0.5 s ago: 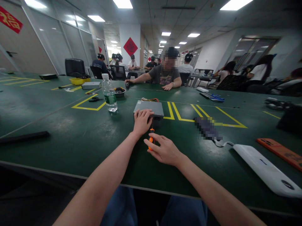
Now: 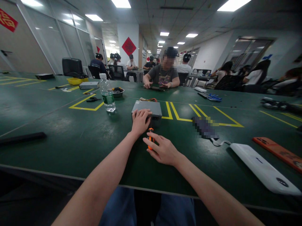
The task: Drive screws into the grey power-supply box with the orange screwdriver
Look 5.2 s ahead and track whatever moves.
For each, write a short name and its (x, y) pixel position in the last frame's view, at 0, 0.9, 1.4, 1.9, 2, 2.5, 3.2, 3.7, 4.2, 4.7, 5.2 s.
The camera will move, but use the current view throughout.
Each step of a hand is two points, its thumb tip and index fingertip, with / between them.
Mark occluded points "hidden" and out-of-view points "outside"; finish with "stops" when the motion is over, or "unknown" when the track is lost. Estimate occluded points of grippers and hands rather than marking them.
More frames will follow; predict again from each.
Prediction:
orange and black screwdriver: (151, 136) (153, 136) (153, 137) (152, 136) (151, 135) (157, 135) (155, 136) (165, 136) (161, 136) (162, 137) (163, 135)
right hand: (150, 152)/(147, 142) (151, 151)/(151, 143) (150, 152)/(152, 144) (151, 152)/(151, 141) (151, 152)/(150, 140) (155, 144)/(156, 140) (156, 142)/(155, 141) (165, 141)/(164, 140) (160, 146)/(159, 137) (161, 147)/(160, 142) (163, 140)/(164, 137)

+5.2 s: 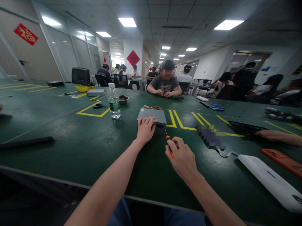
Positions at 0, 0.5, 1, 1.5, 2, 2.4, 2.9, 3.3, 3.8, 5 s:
right hand: (169, 148)/(169, 145) (171, 152)/(167, 147) (171, 152)/(165, 148) (175, 149)/(167, 145) (173, 147)/(169, 142) (171, 150)/(166, 143) (166, 155)/(164, 150) (164, 154)/(162, 150) (168, 154)/(164, 146) (171, 158)/(166, 149)

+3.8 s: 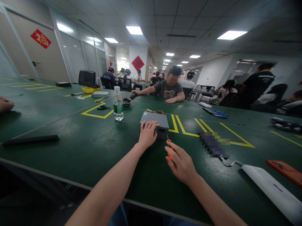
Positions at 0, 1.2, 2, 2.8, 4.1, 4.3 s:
right hand: (170, 159)/(166, 150) (173, 163)/(168, 154) (171, 164)/(170, 155) (172, 163)/(168, 155) (178, 162)/(175, 153) (177, 162)/(171, 155)

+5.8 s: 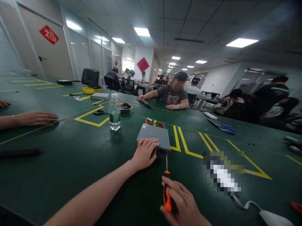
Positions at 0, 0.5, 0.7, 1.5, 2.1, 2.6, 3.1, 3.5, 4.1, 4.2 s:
orange and black screwdriver: (167, 182) (161, 181) (163, 183) (172, 179) (169, 180) (170, 180) (172, 178) (171, 177) (169, 182) (169, 183)
left hand: (158, 153)/(162, 147) (154, 157)/(162, 148) (152, 156)/(160, 147) (155, 155)/(161, 147) (155, 155)/(161, 147) (154, 155)/(161, 147) (154, 154)/(161, 147) stops
right hand: (167, 207)/(166, 191) (155, 204)/(160, 190) (158, 206)/(159, 188) (174, 189)/(171, 187) (171, 187)/(171, 184) (172, 188)/(172, 183) (174, 187)/(175, 184) (173, 188)/(171, 182) (171, 178)/(169, 182) (170, 177)/(167, 182)

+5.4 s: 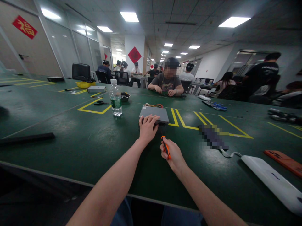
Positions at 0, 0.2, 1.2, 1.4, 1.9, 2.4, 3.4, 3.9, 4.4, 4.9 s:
orange and black screwdriver: (165, 144) (163, 143) (159, 142) stops
right hand: (165, 138)/(166, 144) (164, 138)/(162, 143) (161, 157)/(155, 153) (160, 159)/(155, 152) (157, 161)/(154, 150) (161, 158)/(161, 148) (158, 160)/(157, 150) (159, 158)/(159, 150) (159, 157)/(159, 150) (157, 159)/(158, 151)

